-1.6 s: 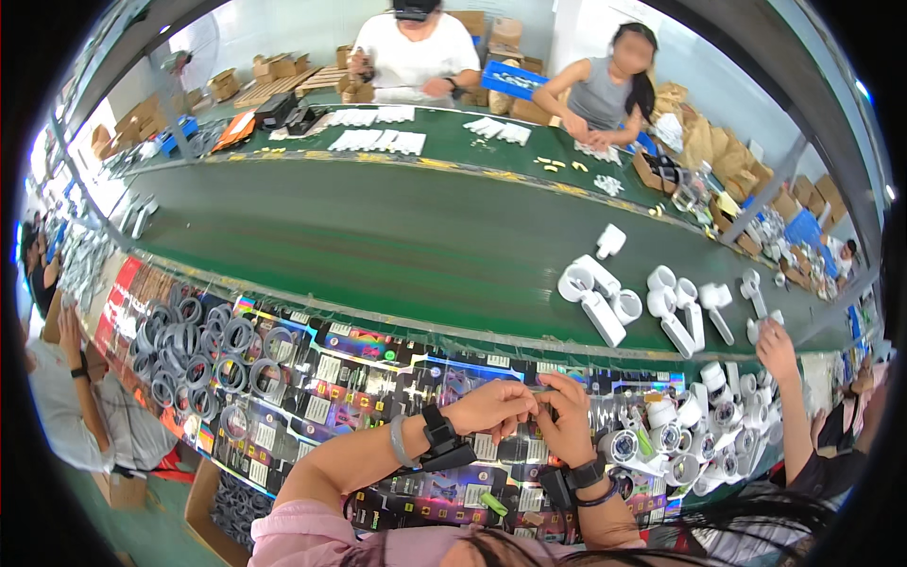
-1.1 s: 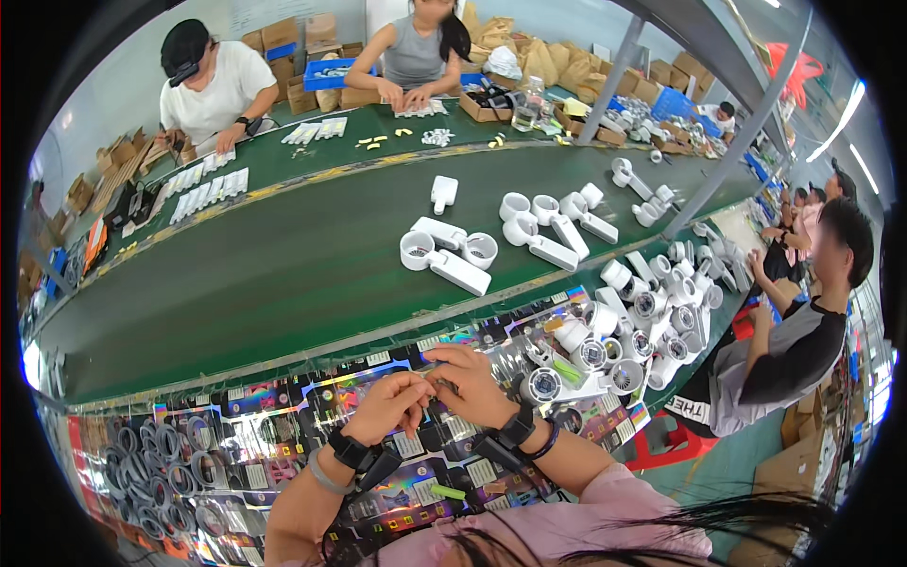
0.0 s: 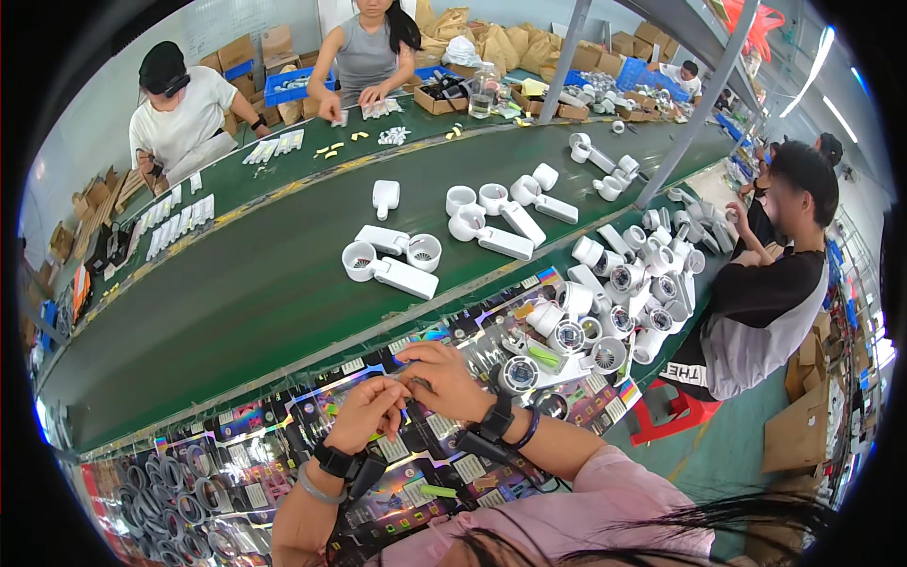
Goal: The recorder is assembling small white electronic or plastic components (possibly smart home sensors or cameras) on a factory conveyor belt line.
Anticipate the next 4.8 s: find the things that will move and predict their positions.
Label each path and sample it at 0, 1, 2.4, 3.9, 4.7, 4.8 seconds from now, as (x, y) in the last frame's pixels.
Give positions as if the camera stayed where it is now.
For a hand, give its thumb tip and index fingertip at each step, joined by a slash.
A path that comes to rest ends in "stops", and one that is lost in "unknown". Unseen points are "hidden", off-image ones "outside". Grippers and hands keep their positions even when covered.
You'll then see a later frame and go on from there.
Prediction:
pair of white fan bodies: (391, 259) (402, 268) (424, 283) (605, 304) stops
pair of white fan bodies: (490, 221) (490, 221) (490, 221) (490, 221) (434, 249) (428, 258)
left hand: (396, 389)/(404, 397) (361, 285)/(389, 235) (416, 301)/(403, 240) (580, 285)/(584, 235) (419, 289)/(454, 249) (417, 296)/(448, 253)
right hand: (415, 387)/(408, 383) (403, 384)/(401, 383) (386, 381)/(388, 381) stops

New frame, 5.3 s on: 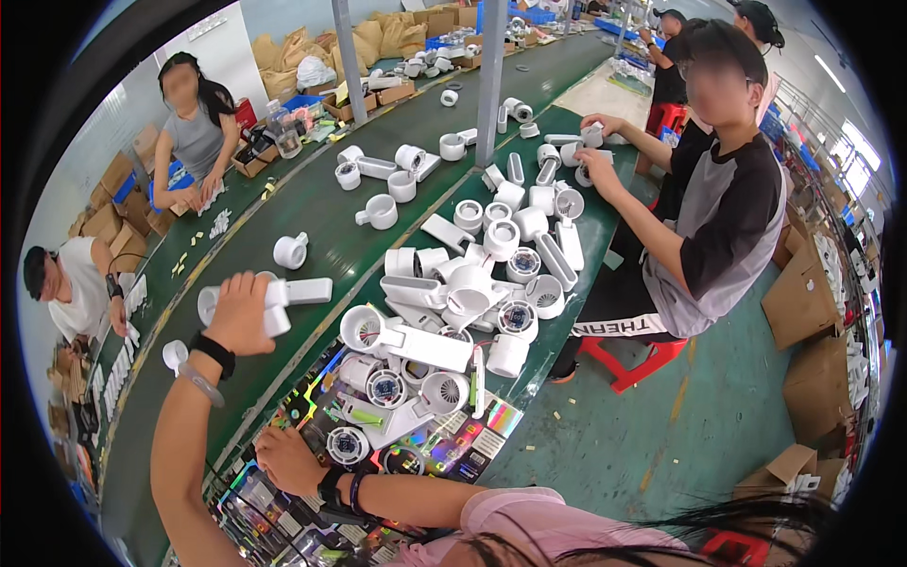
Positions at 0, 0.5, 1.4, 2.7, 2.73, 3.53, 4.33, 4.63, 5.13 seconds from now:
pair of white fan bodies: (248, 305) (491, 238) (477, 280) stops
white fan body: (298, 292) (298, 292) (298, 292) (266, 328) (265, 323) (348, 244) (524, 212) (528, 201) (474, 192)
left hand: (266, 341)/(266, 284) (485, 276)/(527, 229) (453, 259)/(463, 210) (286, 337)/(282, 313) (288, 331)/(282, 308) (333, 287)/(327, 254) (513, 242)/(527, 213) (521, 248)/(531, 215) (471, 213)/(465, 181)
right hand: (272, 467)/(270, 467) (276, 468)/(273, 463) (266, 470)/(265, 465) (273, 465)/(269, 465) (273, 467)/(269, 466) (266, 468)/(264, 466) (310, 435)/(309, 431) (283, 460)/(280, 456) (270, 470)/(268, 466)

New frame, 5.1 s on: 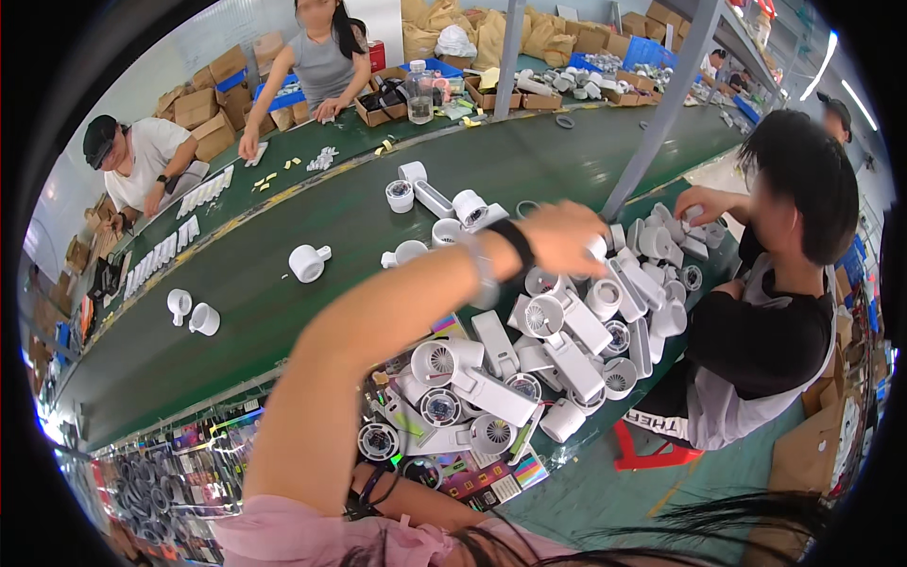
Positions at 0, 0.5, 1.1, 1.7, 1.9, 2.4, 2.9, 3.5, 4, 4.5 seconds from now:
pair of white fan head housings: (408, 257) (429, 267) (409, 281) (369, 370) (372, 387) (322, 396) stops
white handheld fan with motor: (469, 218) (469, 218) (437, 234) (387, 302) (418, 338) (280, 306) (198, 444) (186, 453) stops
white fan head housing: (308, 262) (308, 262) (308, 262) (308, 262) (308, 262) (308, 262) (308, 262) (262, 277) (239, 299) (331, 332)
white fan head housing: (204, 319) (204, 319) (204, 319) (204, 319) (204, 319) (204, 319) (204, 319) (204, 319) (185, 329) (258, 416)
left hand: (587, 271)/(590, 234) (423, 294)/(436, 246) (401, 301)/(401, 265) (369, 397)/(352, 345) (382, 408)/(362, 361) (266, 369)/(246, 356) (218, 479)/(206, 470) (190, 364)/(178, 331) (221, 341)/(212, 313) (282, 426)/(286, 383)
right hand: (280, 424)/(279, 420) (283, 428)/(279, 416) (283, 422)/(278, 419) (296, 423)/(292, 394) (298, 428)/(295, 402) (302, 426)/(299, 417) (264, 320)/(259, 285) (251, 308)/(232, 270) (236, 308)/(220, 289) (317, 368)/(310, 329)

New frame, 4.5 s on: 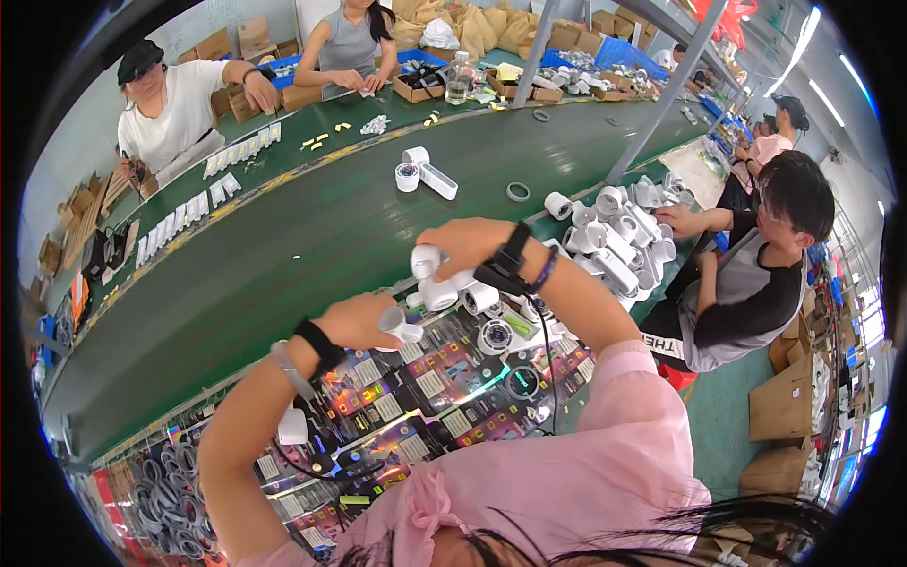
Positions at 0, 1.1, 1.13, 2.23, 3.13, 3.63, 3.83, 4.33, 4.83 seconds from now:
white handheld fan with motor: (291, 425) (291, 425) (291, 425) (291, 416) (354, 374) (372, 380) (380, 384) (383, 390) (388, 389)
white fan head housing: (427, 261) (481, 252) stops
white fan head housing: (397, 325) (461, 333) stops
left hand: (396, 346)/(391, 307) (429, 356)/(408, 292) (423, 358)/(404, 296) (275, 428)/(268, 409) (328, 350)/(341, 335) (339, 352)/(368, 341) (344, 354)/(383, 348) (344, 355)/(389, 360) (339, 362)/(371, 366)
right hand: (442, 279)/(426, 250) (497, 272)/(478, 230) (503, 269)/(485, 228) (334, 401)/(329, 387) (379, 339)/(371, 309) (387, 341)/(368, 322) (394, 330)/(368, 327) (390, 334)/(364, 342) (381, 335)/(356, 344)

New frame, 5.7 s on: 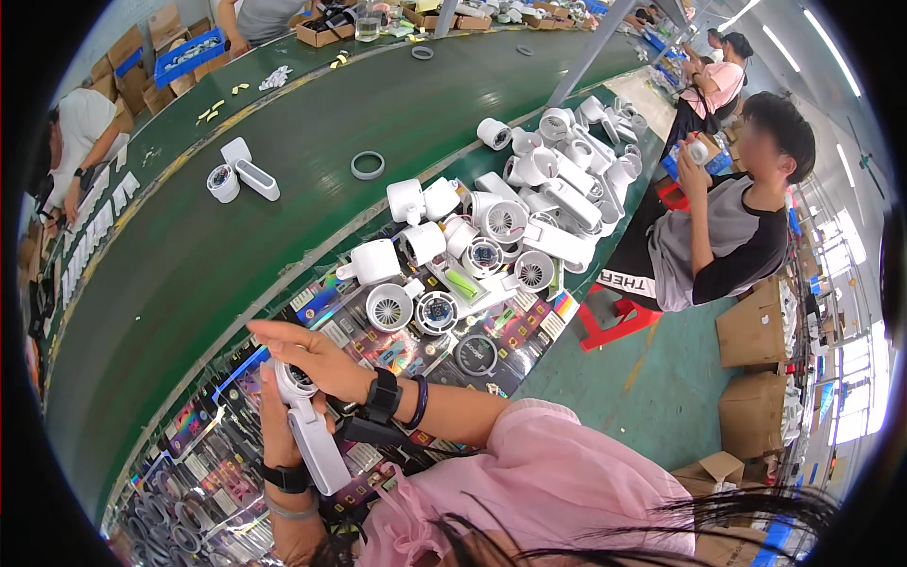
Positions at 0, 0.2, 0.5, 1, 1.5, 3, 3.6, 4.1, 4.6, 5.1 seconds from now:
white handheld fan with motor: (308, 418) (299, 416) (290, 420) (294, 423) (302, 428) (303, 427) (277, 423) (279, 423) (271, 413) (223, 365)
left hand: (257, 367)/(305, 375) (247, 368)/(298, 370) (250, 361)/(307, 367) (252, 365)/(312, 372) (262, 363)/(303, 358) (257, 367)/(308, 370) (240, 355)/(288, 359) (246, 356)/(291, 356) (285, 377)/(288, 355) (239, 360)/(227, 332)
right hand: (274, 342)/(255, 337) (286, 335)/(260, 327) (283, 361)/(261, 353) (285, 360)/(265, 351) (288, 375)/(272, 355) (284, 350)/(272, 364) (302, 377)/(271, 341) (303, 377)/(267, 345) (299, 364)/(268, 334) (280, 345)/(267, 302)

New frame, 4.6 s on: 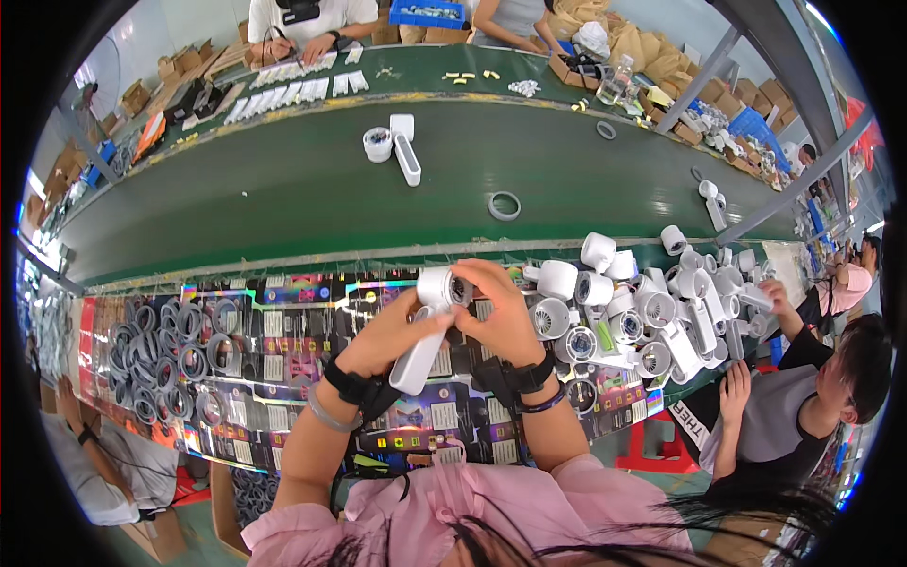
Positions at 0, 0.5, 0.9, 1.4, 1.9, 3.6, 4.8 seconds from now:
white handheld fan with motor: (427, 326) (430, 261) (252, 198) stops
white handheld fan with motor: (397, 146) (397, 146) (397, 146) (429, 137) (398, 133) (460, 316) (475, 345)
left hand: (445, 310)/(448, 298) (409, 272)/(407, 246) (259, 189)/(261, 187) (373, 140)/(351, 104) (331, 142)/(343, 115) (433, 283)/(468, 289) (444, 295)/(480, 312)
right hand: (457, 310)/(454, 271) (453, 286)/(463, 248) (423, 303)/(422, 287) (428, 300)/(426, 290) (426, 300)/(425, 293) (502, 271)/(495, 263) (494, 269)/(491, 281)

